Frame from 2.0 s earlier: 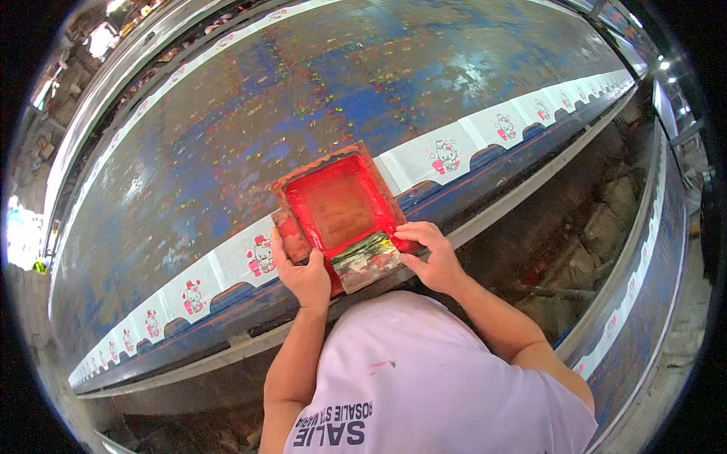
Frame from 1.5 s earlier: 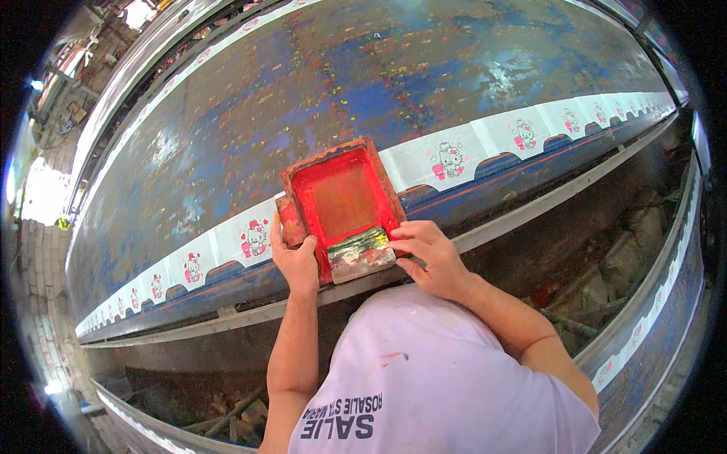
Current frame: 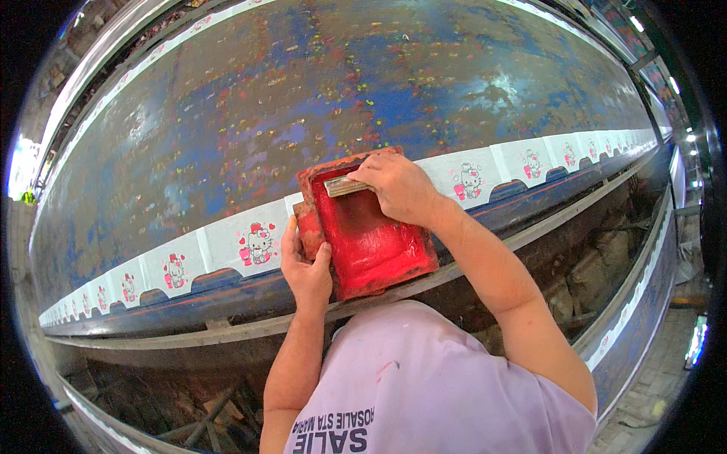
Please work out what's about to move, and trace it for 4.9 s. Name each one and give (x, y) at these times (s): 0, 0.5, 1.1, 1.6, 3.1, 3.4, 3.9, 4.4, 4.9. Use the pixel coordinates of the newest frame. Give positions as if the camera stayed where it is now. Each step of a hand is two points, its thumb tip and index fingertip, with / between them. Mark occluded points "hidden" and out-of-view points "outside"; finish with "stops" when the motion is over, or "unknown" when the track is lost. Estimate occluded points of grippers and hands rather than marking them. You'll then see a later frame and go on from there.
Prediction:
red wooden screen printing frame: (366, 222) (363, 219) (378, 212) (465, 189) (469, 187) (474, 190) (474, 188) (475, 187) (519, 170)
small paint-stained squeegee: (351, 184) (367, 247) (388, 272) (477, 237) (482, 224) (466, 170) (471, 189) (481, 234) (523, 215)
left hand: (325, 244)/(294, 215) (326, 242)/(294, 216) (330, 244)/(292, 212) (431, 211)/(401, 179) (431, 206)/(403, 180) (436, 205)/(409, 177) (443, 208)/(414, 181) (443, 209)/(411, 182) (493, 193)/(472, 161)
right hand: (373, 182)/(353, 176) (388, 254)/(372, 244) (425, 276)/(426, 252) (509, 228)/(510, 221) (498, 232)/(489, 222) (485, 176)/(472, 165) (490, 194)/(481, 186) (494, 256)/(489, 240) (546, 216)/(549, 201)

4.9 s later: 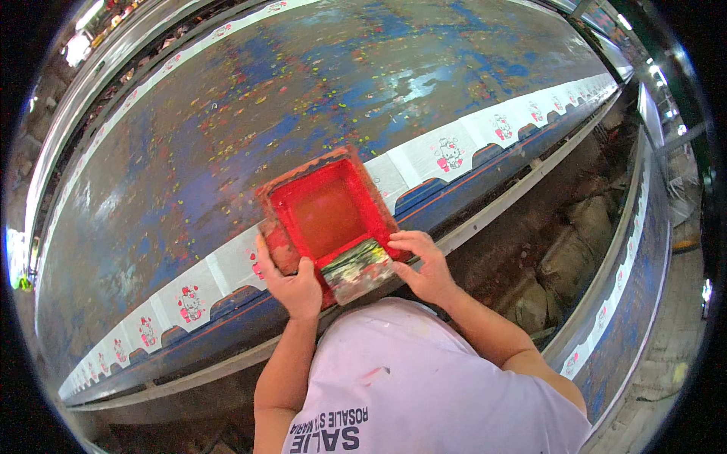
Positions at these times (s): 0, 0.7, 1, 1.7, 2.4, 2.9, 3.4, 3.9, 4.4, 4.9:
red wooden screen printing frame: (327, 222) (373, 202) (364, 205) (365, 206) (368, 208) (371, 209) (371, 209) (364, 209) (369, 204) (441, 162)
small paint-stained squeegee: (358, 270) (395, 248) (390, 251) (389, 253) (356, 192) (353, 169) (351, 177) (369, 216) (386, 253) (461, 204)
left hand: (301, 260)/(259, 236) (334, 242)/(292, 218) (331, 246)/(288, 219) (336, 242)/(293, 216) (342, 241)/(300, 218) (541, 334)/(571, 327) (349, 308)/(330, 286) (332, 240)/(299, 223) (333, 240)/(293, 216) (413, 189)/(377, 166)
right hand: (391, 266)/(392, 245) (431, 256)/(431, 241) (420, 266)/(410, 257) (409, 254)/(393, 247) (378, 191)/(357, 186) (376, 163)/(356, 163) (372, 171)/(353, 170) (391, 216)/(372, 212) (414, 273)/(404, 250) (489, 199)/(489, 180)

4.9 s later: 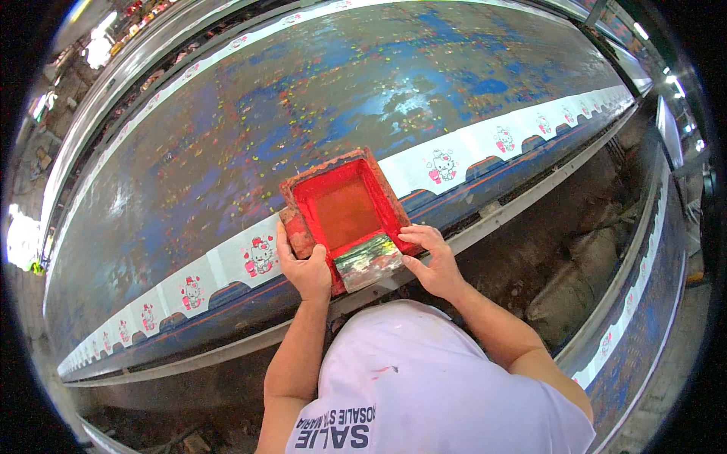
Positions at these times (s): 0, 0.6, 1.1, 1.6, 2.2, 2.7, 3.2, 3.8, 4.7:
red wooden screen printing frame: (345, 217) (354, 216) (357, 217) (354, 215) (357, 219) (355, 214) (385, 189) (442, 172) (436, 178)
small paint-stained squeegee: (368, 262) (372, 259) (373, 254) (372, 245) (343, 191) (369, 256) (410, 240) (467, 210) (467, 207)
left hand: (317, 244)/(282, 220) (321, 245)/(286, 220) (328, 245)/(293, 222) (327, 245)/(293, 224) (323, 243)/(292, 227) (325, 243)/(289, 226) (354, 230)/(314, 202) (409, 204)/(372, 179) (408, 204)/(374, 189)
right hand: (402, 259)/(402, 237) (388, 275)/(373, 262) (394, 256)/(375, 249) (386, 260)/(373, 247) (364, 189)/(346, 184) (379, 266)/(378, 258) (442, 238)/(442, 216) (495, 214)/(494, 195) (480, 212)/(467, 203)

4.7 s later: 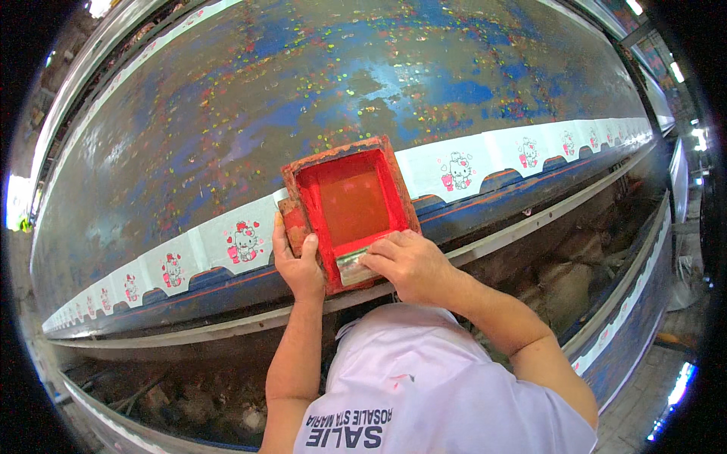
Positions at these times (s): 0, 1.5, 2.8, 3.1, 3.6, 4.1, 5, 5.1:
red wooden screen printing frame: (351, 211) (351, 208) (439, 180) (439, 179) (448, 181) (453, 181) (454, 181) (455, 175)
small paint-stained squeegee: (366, 264) (363, 264) (475, 225) (468, 217) (467, 204) (447, 148) (472, 229) (474, 224)
left hand: (312, 238)/(280, 213) (312, 241)/(275, 212) (411, 204)/(376, 170) (414, 204)/(377, 170) (419, 204)/(382, 169) (421, 195)/(389, 173) (419, 205)/(386, 175) (421, 205)/(388, 173)
right hand: (382, 272)/(368, 260) (382, 290)/(373, 271) (482, 243)/(478, 232) (479, 225)/(468, 216) (481, 211)/(467, 203) (466, 150)/(450, 143) (492, 242)/(494, 221) (498, 234)/(501, 213)

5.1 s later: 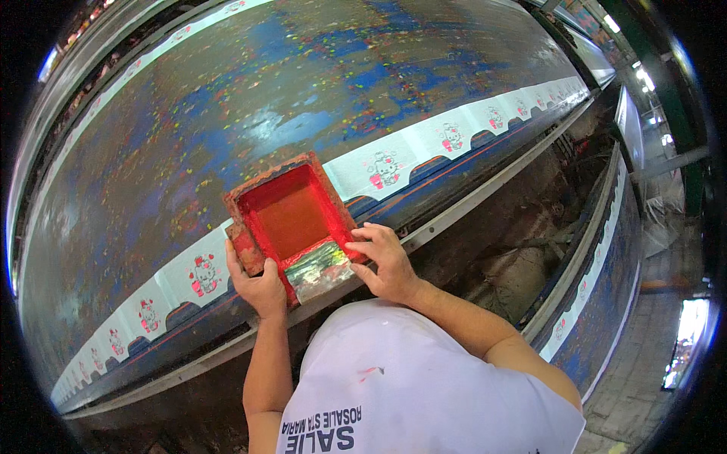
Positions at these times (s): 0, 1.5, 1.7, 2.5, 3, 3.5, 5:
red wooden screen printing frame: (291, 225) (381, 179) (382, 180) (384, 184) (382, 181) (390, 170) (446, 148)
small paint-stained squeegee: (318, 270) (407, 209) (415, 217) (372, 148) (398, 200) (421, 211) (474, 171)
left hand: (268, 260)/(230, 239) (361, 210)/(320, 189) (361, 211)/(321, 189) (356, 206)/(323, 191) (358, 205)/(324, 191) (366, 203)/(329, 181) (433, 169)/(400, 151)
right hand: (353, 272)/(347, 252) (421, 219)/(407, 209) (427, 223)/(412, 215) (387, 145)/(372, 142) (411, 204)/(403, 200) (439, 216)/(437, 194) (485, 176)/(474, 168)

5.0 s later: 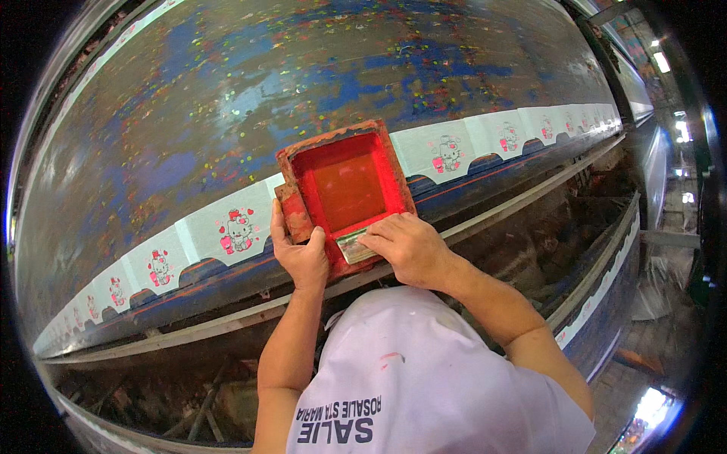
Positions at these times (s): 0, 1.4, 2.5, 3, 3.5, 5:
red wooden screen printing frame: (346, 196) (351, 199) (437, 160) (434, 164) (438, 162) (441, 164)
small paint-stained squeegee: (365, 244) (356, 218) (453, 211) (462, 208) (460, 200) (455, 192)
left hand: (317, 227)/(277, 199) (326, 222)/(283, 197) (405, 189)/(369, 158) (410, 188)/(373, 159) (413, 189)/(377, 159) (412, 182)/(380, 157)
right hand: (382, 253)/(366, 241) (381, 219)/(359, 212) (478, 210)/(482, 192) (477, 229)/(476, 213) (470, 211)/(458, 200) (465, 198)/(456, 193)

